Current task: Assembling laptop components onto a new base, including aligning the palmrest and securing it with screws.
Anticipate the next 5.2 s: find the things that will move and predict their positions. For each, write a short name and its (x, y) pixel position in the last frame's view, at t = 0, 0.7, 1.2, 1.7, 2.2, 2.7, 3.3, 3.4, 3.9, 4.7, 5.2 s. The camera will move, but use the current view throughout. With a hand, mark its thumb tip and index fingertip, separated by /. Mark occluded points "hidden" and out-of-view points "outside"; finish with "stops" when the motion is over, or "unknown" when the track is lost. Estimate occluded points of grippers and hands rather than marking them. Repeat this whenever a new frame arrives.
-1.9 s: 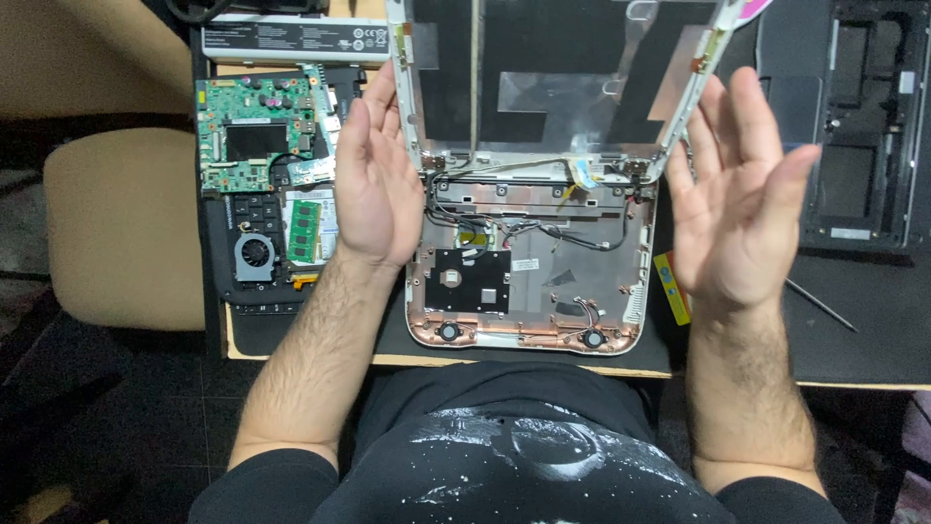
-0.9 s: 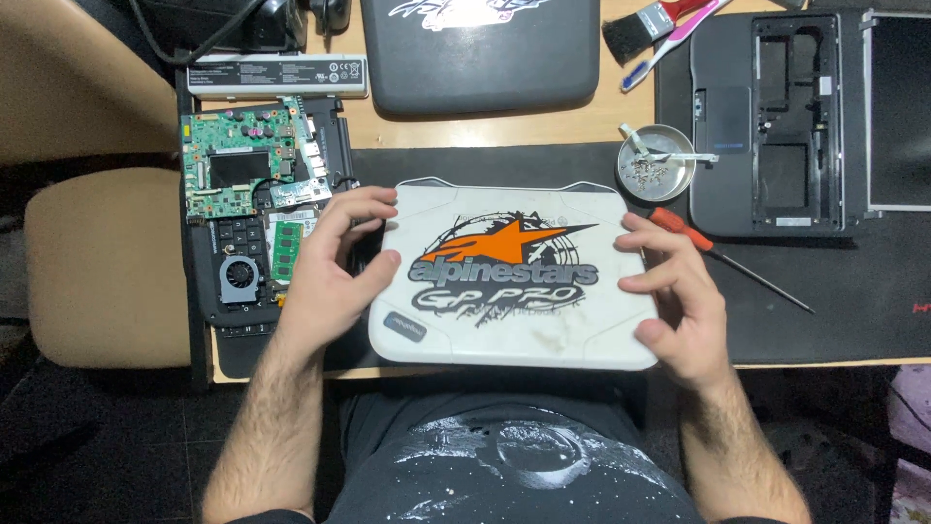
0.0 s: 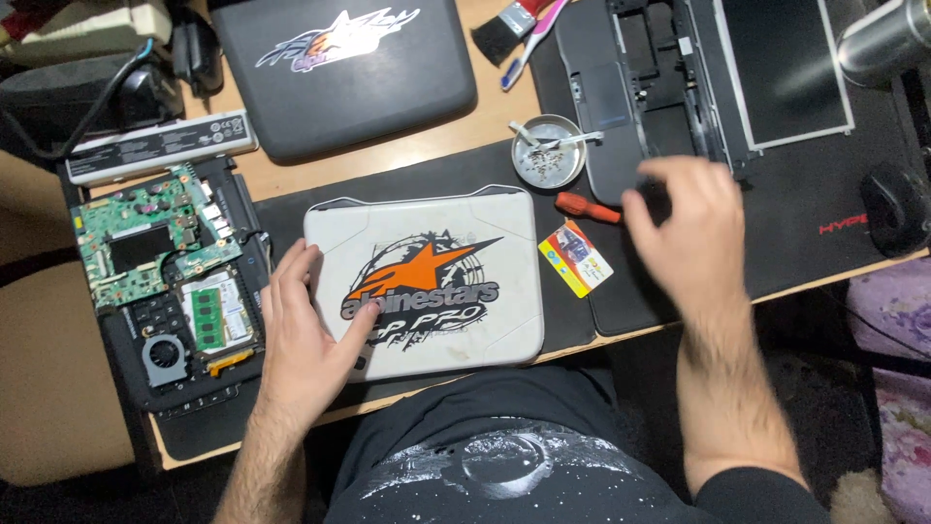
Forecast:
white laptop shell with Alpinestars sticker: (425, 284) (425, 284) (424, 288) (315, 312) (170, 247) (411, 230) (747, 124) (773, 99) (686, 90) (651, 97) (648, 91)
black laptop palmrest: (647, 95) (655, 88) (714, 90) (565, 180) (404, 319) (466, 374) (430, 247) stops
orange-handled screwdriver: (604, 214) (604, 214) (604, 214) (604, 214) (604, 214) (604, 214) (604, 214) (660, 206) (651, 230) (619, 250) (603, 242)
left hand: (372, 309)/(310, 244) (379, 289)/(329, 226) (395, 306)/(287, 232) (218, 337)/(180, 297) (33, 318)/(14, 271) (281, 236)/(278, 193) (584, 212)/(570, 208) (573, 230)/(597, 214) (589, 216)/(593, 232) (587, 221)/(585, 235) (521, 211)/(524, 216)
right hand: (631, 193)/(640, 171) (583, 178)/(652, 91) (630, 228)/(706, 105) (603, 339)/(598, 216) (512, 374)/(440, 311) (584, 362)/(556, 275) (832, 178)/(851, 143) (834, 168)/(862, 128) (746, 152)/(759, 127) (702, 179)/(763, 137) (625, 278)/(633, 257)

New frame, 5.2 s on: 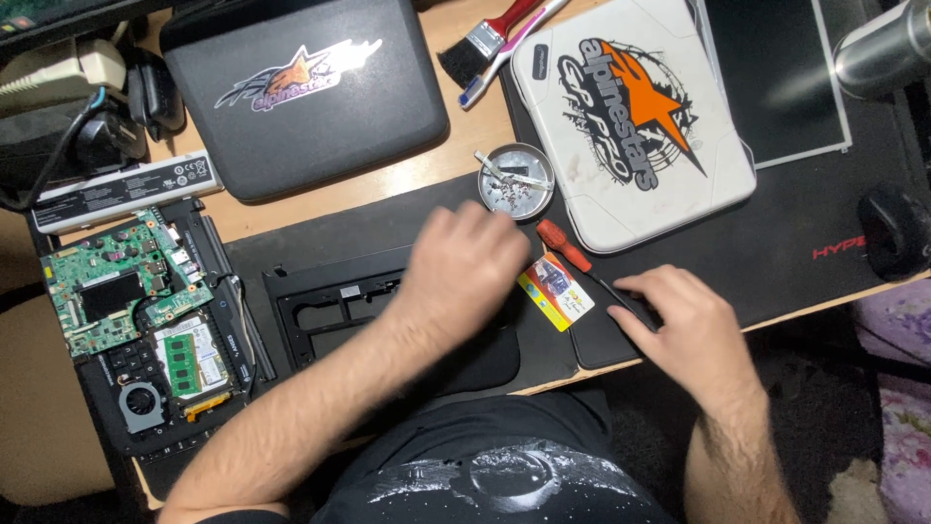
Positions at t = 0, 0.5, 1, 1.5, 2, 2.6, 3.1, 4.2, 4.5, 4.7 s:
black laptop palmrest: (375, 317) (375, 317) (375, 317) (367, 329) (361, 323) (350, 288) (309, 284) (332, 253) (322, 257) (325, 256)
orange-handled screwdriver: (589, 272) (584, 254) stops
small black touchpad button: (516, 170) (516, 170) (508, 161) (536, 168) (538, 160) (538, 138) (490, 193) (393, 321) stops
left hand: (502, 247)/(504, 254) (497, 166)/(490, 168) (403, 237)/(401, 226) (331, 293)/(322, 268) (373, 281)/(360, 246) (336, 254)/(329, 214) (305, 247)/(295, 212) (373, 328)/(336, 296) (371, 334)/(335, 309) (375, 335)/(338, 311)
right hand: (612, 311)/(620, 289) (598, 253)/(596, 247) (527, 167)/(531, 166) (530, 170)/(533, 163) (532, 165)/(532, 160) (538, 155)/(533, 133) (492, 207)/(489, 190) (403, 322)/(394, 319) (407, 314)/(392, 321) (408, 315)/(393, 322)

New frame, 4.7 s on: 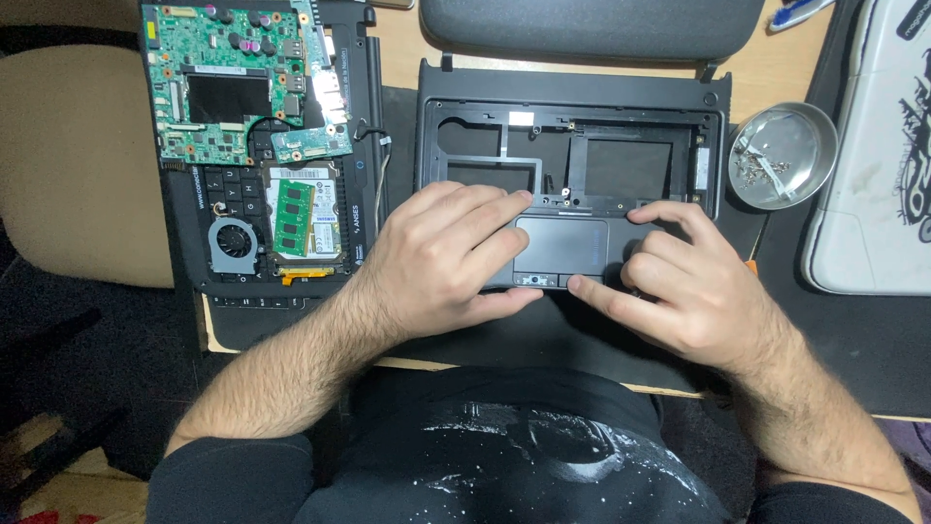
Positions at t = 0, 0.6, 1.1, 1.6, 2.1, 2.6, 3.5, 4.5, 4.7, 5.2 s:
black laptop palmrest: (570, 178) (575, 175) (578, 177) (566, 176) (604, 215) (605, 306) (571, 318) (553, 304) (543, 295) (551, 295)
small black touchpad button: (576, 281) (562, 277) (566, 276) (571, 277) (627, 279) hidden hidden hidden hidden (587, 157)
left hand: (548, 286)/(514, 240) (523, 284)/(510, 240) (518, 284)/(514, 238) (550, 275)/(526, 248) (511, 268)/(525, 262) (514, 225)/(513, 190) (506, 250)/(507, 237) (498, 230)/(512, 226) (496, 228)/(510, 195) (501, 233)/(516, 192)
right hand: (595, 278)/(574, 279) (586, 263)/(559, 268) (588, 284)/(605, 234) (598, 277)/(596, 236) (682, 300)/(710, 261) (790, 207)/(788, 184) (668, 265)/(665, 241) (719, 229)/(693, 176) (654, 215)/(637, 186) (676, 190)/(679, 136)

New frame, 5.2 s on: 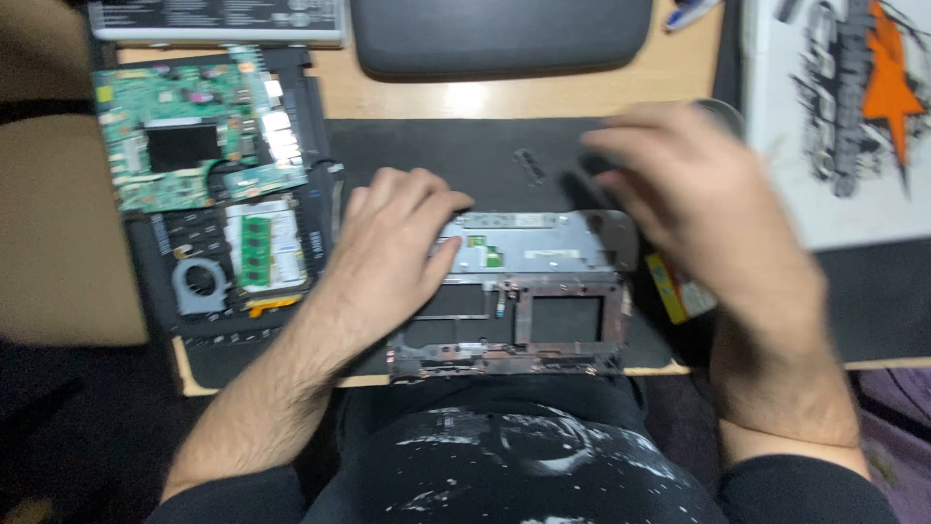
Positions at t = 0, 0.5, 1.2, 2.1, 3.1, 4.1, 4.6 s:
orange-handled screwdriver: hidden (688, 266) (705, 195) (665, 228) (669, 231) (639, 245) (648, 247)
left hand: (457, 242)/(466, 204) (460, 228)/(465, 212) (480, 238)/(476, 218) (569, 222)/(573, 219) (506, 219)/(507, 220) (521, 232)/(526, 212) (522, 234)/(526, 216)
right hand: (602, 182)/(594, 135) (708, 301)/(722, 294) (632, 202)/(642, 189) (594, 222)/(598, 222) (716, 223)/(822, 224) (707, 257)/(683, 248) (741, 267)/(703, 244)

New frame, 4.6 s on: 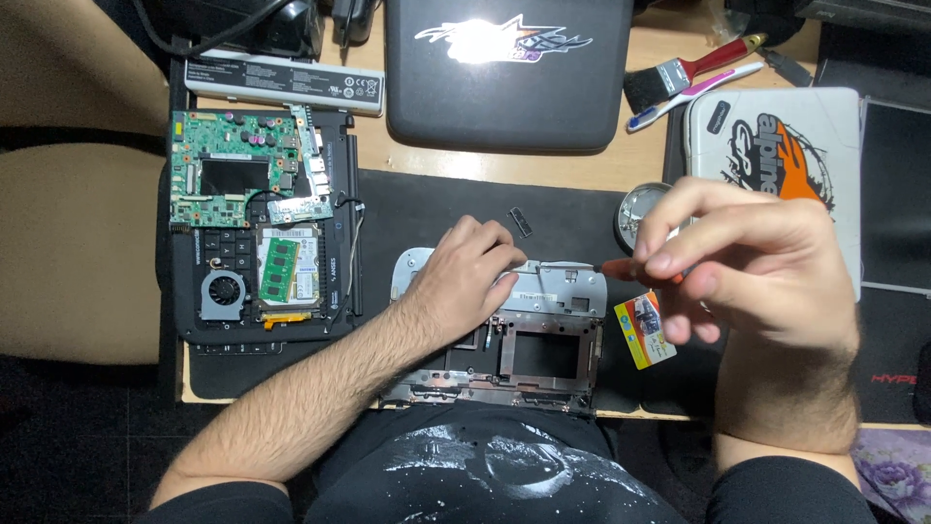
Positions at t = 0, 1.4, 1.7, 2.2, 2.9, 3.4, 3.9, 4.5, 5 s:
orange-handled screwdriver: (618, 269) (624, 255) (630, 261) (627, 249) (704, 215) (739, 199) (754, 230) (525, 224) (516, 229)
left hand: (515, 275)/(520, 260) (515, 275)/(521, 260) (515, 276)/(521, 259) (530, 277)/(535, 260) (538, 266)/(535, 248) (570, 227)/(557, 224) (502, 229)/(505, 220) (459, 262)/(460, 255) (459, 263)/(461, 256)
right hand: (683, 283)/(658, 269) (711, 249)/(652, 255) (699, 255)/(656, 252) (699, 235)/(610, 223) (844, 189)/(765, 179) (906, 177)/(822, 167) (926, 227)/(824, 184) (550, 240)/(532, 205) (540, 246)/(525, 210)

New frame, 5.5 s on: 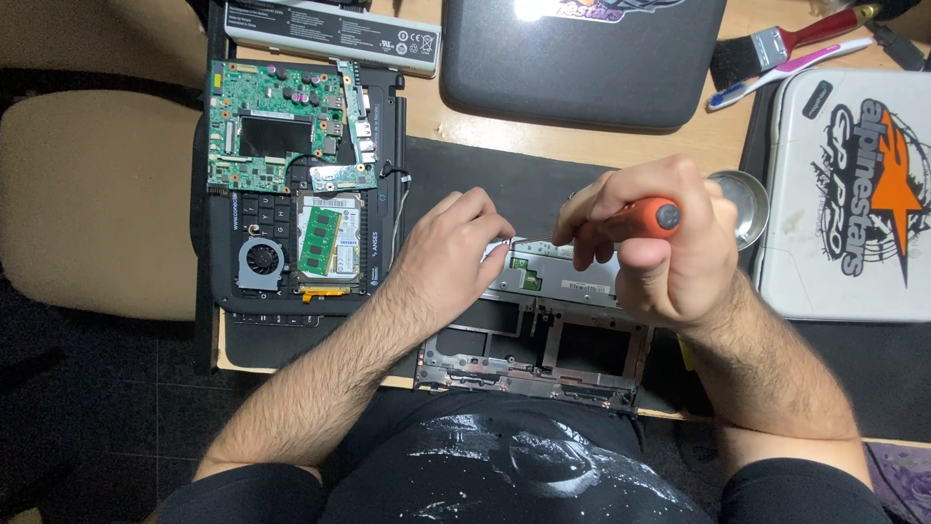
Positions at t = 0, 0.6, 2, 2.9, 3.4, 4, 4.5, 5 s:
orange-handled screwdriver: (608, 227) (595, 223) (601, 229) (587, 233) (583, 216) (557, 213) (641, 164) (797, 168)
left hand: (504, 246)/(506, 237) (505, 248)/(507, 235) (542, 246)/(536, 241) (544, 248)/(524, 242) (546, 254)/(552, 232) (541, 231)/(513, 234) (500, 248)/(512, 230) (602, 215)/(601, 209)
right hand: (649, 251)/(609, 208) (657, 221)/(567, 234) (623, 242)/(589, 211) (630, 211)/(568, 215) (618, 199)/(535, 171) (521, 234)/(526, 230) (579, 204)/(567, 189) (719, 185)/(701, 175)

